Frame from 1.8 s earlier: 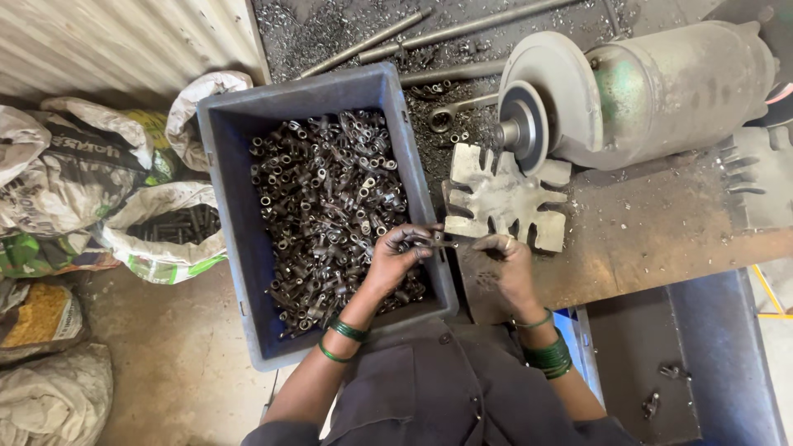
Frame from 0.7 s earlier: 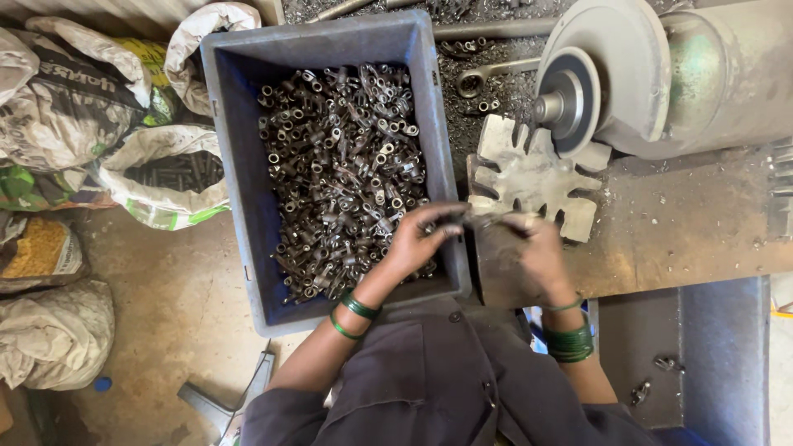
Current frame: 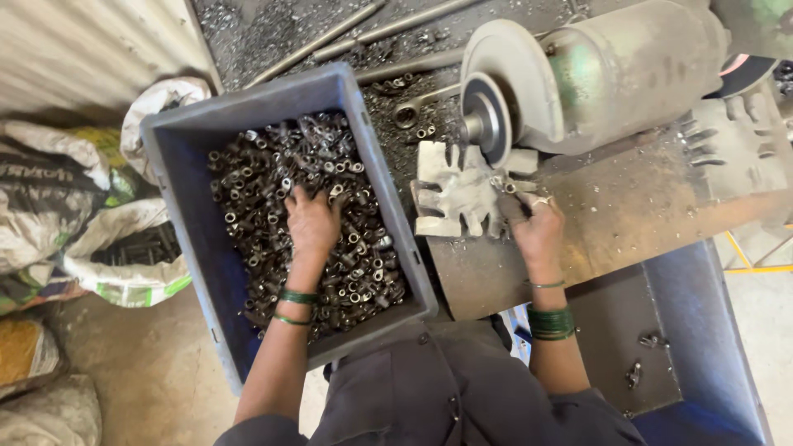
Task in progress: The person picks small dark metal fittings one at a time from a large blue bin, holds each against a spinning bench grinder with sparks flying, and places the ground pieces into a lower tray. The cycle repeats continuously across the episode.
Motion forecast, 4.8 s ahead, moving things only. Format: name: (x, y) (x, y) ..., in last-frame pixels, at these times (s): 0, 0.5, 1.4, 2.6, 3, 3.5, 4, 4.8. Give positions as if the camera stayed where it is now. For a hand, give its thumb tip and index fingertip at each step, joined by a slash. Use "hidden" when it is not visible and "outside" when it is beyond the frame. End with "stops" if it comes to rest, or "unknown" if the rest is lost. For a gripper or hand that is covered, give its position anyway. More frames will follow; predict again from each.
small dark metal fitting: (503, 186) (498, 173) (501, 181) (497, 184) (493, 168) (510, 182) (553, 231) (632, 320)
small dark metal fitting: hidden hidden (384, 219) (387, 222) (385, 219) (383, 222) (380, 235) (407, 249)
left hand: (342, 198)/(323, 191) (332, 201)/(313, 187) (378, 220)/(380, 209) (376, 224)/(377, 211) (372, 222)/(371, 211) (368, 224)/(370, 218) (364, 227)/(368, 230) (394, 239)/(393, 241)
right hand: (505, 200)/(516, 191) (504, 182)/(517, 173) (506, 197)/(518, 196) (501, 201)/(513, 201) (497, 179)/(511, 177) (510, 201)/(519, 203) (748, 307)/(754, 301) (436, 256)/(438, 249)

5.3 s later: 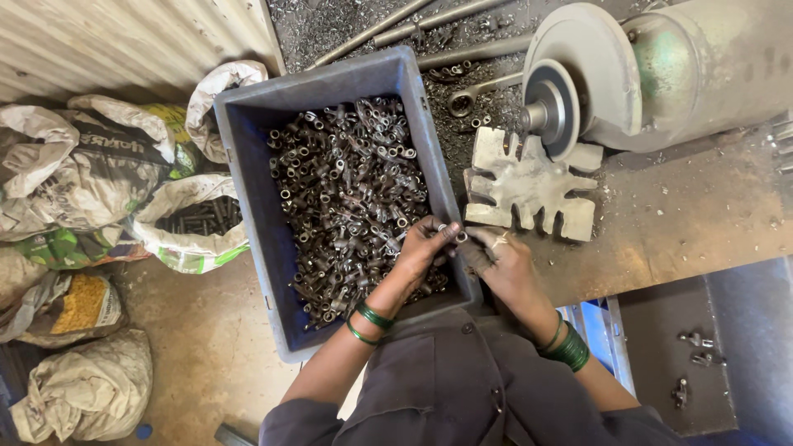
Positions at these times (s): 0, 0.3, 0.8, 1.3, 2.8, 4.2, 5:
small dark metal fitting: (456, 237) (457, 237) (552, 185) (557, 169) (552, 166) (740, 408) (740, 408)
left hand: (455, 226)/(448, 236) (454, 227)/(448, 235) (449, 225)/(449, 231) (443, 225)/(443, 219) (439, 226)/(435, 210) (458, 224)/(453, 204) (482, 224)/(475, 196)
right hand: (464, 249)/(468, 228) (461, 254)/(466, 230) (553, 199)/(567, 193) (564, 179)/(578, 173) (563, 178)/(577, 170) (649, 240)/(651, 239) (584, 204)/(590, 198)

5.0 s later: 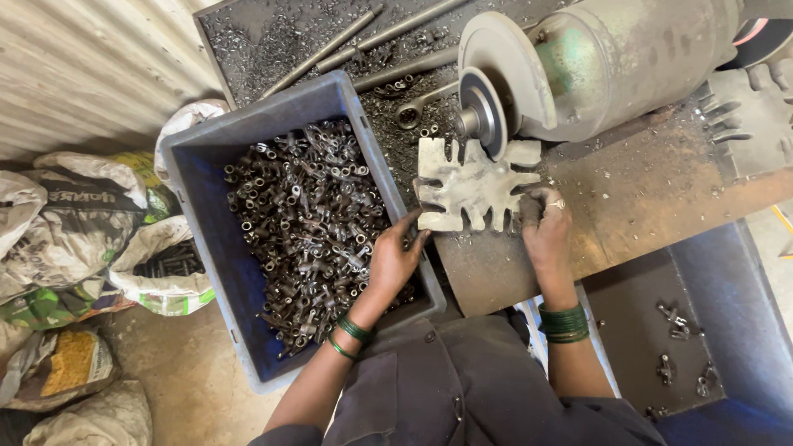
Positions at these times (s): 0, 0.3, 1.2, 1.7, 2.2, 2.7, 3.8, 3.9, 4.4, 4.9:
small dark metal fitting: hidden hidden (427, 245) (438, 230) (509, 170) (506, 165) (522, 170) (526, 177) (652, 209) (652, 209)
small dark metal fitting: hidden hidden hidden hidden hidden hidden (387, 245) (393, 251) (384, 255) (374, 274)
left hand: (431, 232)/(420, 206) (416, 249)/(431, 191) (417, 237)/(413, 234) (391, 227)/(386, 221) (356, 225)/(346, 223) (365, 224)/(355, 216) (386, 250)/(396, 247) (400, 260)/(402, 245) (390, 262)/(387, 243) (369, 277)/(370, 266)
right hand: (527, 199)/(531, 193) (523, 203)/(529, 196) (423, 263)/(430, 248) (444, 243)/(443, 222) (503, 188)/(516, 177) (507, 175)/(519, 164) (533, 193)/(534, 180) (534, 198)/(541, 192) (637, 258)/(645, 249) (398, 293)/(394, 278)

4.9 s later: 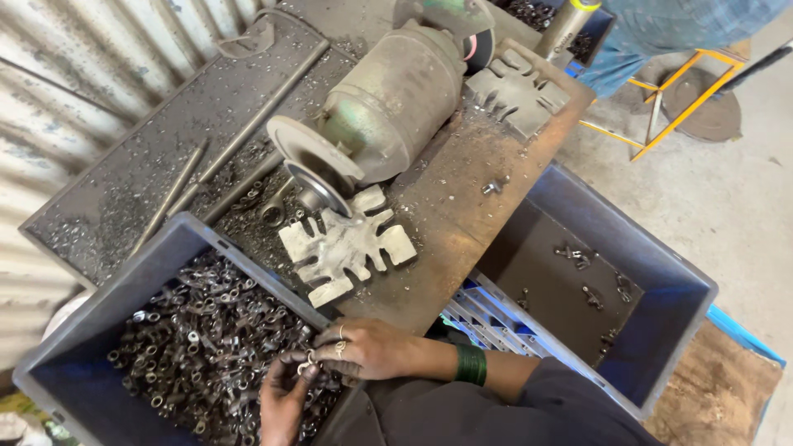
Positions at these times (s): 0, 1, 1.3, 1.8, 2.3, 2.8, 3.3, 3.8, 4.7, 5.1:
small dark metal fitting: (309, 364) (368, 246) (367, 246) (370, 240) (380, 240) (394, 226) (393, 230) (390, 234) (387, 224) (380, 240)
left hand: (313, 368)/(308, 358) outside outside outside outside outside (358, 351)/(344, 327) (338, 298)/(320, 276) (270, 307)/(242, 287) (248, 313)/(215, 303)
right hand: (329, 368)/(320, 357) (377, 251)/(376, 237) (375, 251)/(375, 237) (385, 249)/(383, 238) (398, 248)/(396, 237) (408, 236)/(408, 227) (402, 237)/(403, 226) (398, 240)/(398, 229) (373, 237)/(385, 230) (387, 251)/(387, 237)

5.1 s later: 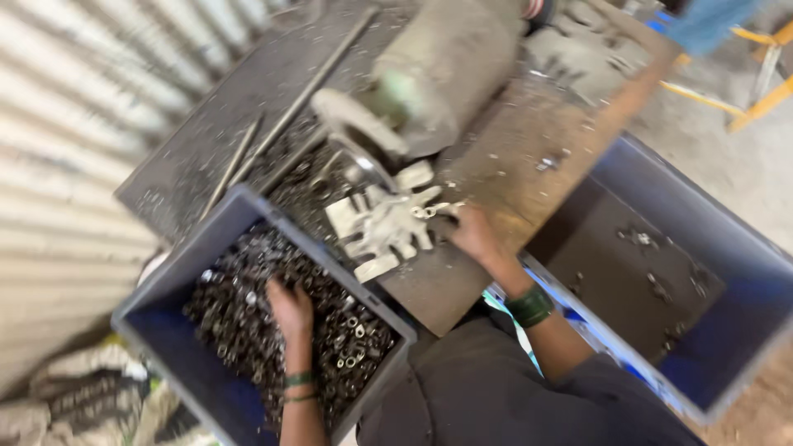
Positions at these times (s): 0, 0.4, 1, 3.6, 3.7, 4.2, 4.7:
small dark metal fitting: (549, 162) (549, 162) (549, 162) hidden hidden (424, 211) (419, 187)
small dark metal fitting: (425, 212) (409, 192) (405, 183) hidden hidden hidden hidden
left hand: (299, 277)/(270, 266) (269, 276)/(255, 270) (315, 324)/(310, 300) outside outside outside outside
right hand: (432, 223)/(432, 210) (417, 204)/(421, 188) (410, 190)/(419, 183) (495, 168)/(489, 155) (452, 200)/(441, 187) (431, 218)/(425, 198) (420, 202)/(426, 191)

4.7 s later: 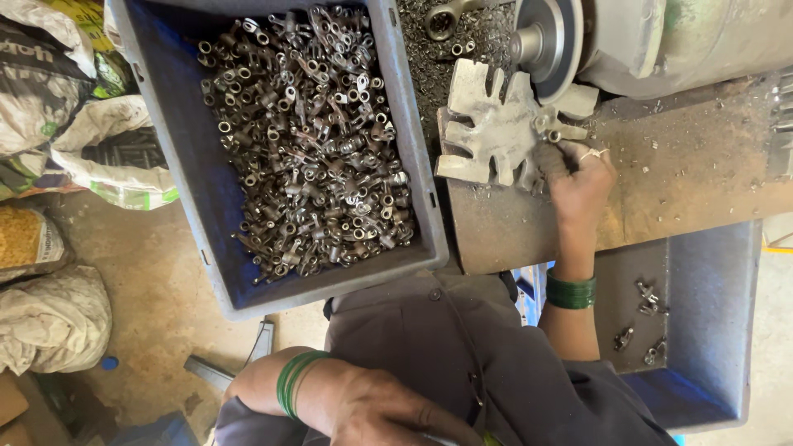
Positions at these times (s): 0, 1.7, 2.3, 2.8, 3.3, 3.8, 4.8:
small dark metal fitting: hidden hidden hidden (366, 184) (556, 128) (550, 129) (533, 127)
left hand: (413, 441)/(458, 445) outside (419, 431)/(446, 432) outside/(405, 429) (342, 233)/(352, 186) (361, 173)/(320, 128) (372, 159)/(375, 140)
right hand: (542, 149)/(554, 141) (512, 220)/(513, 210) (375, 204)/(364, 182) (391, 194)/(381, 170) (574, 154)/(572, 129) (555, 152)/(562, 130) (531, 149)/(546, 129)

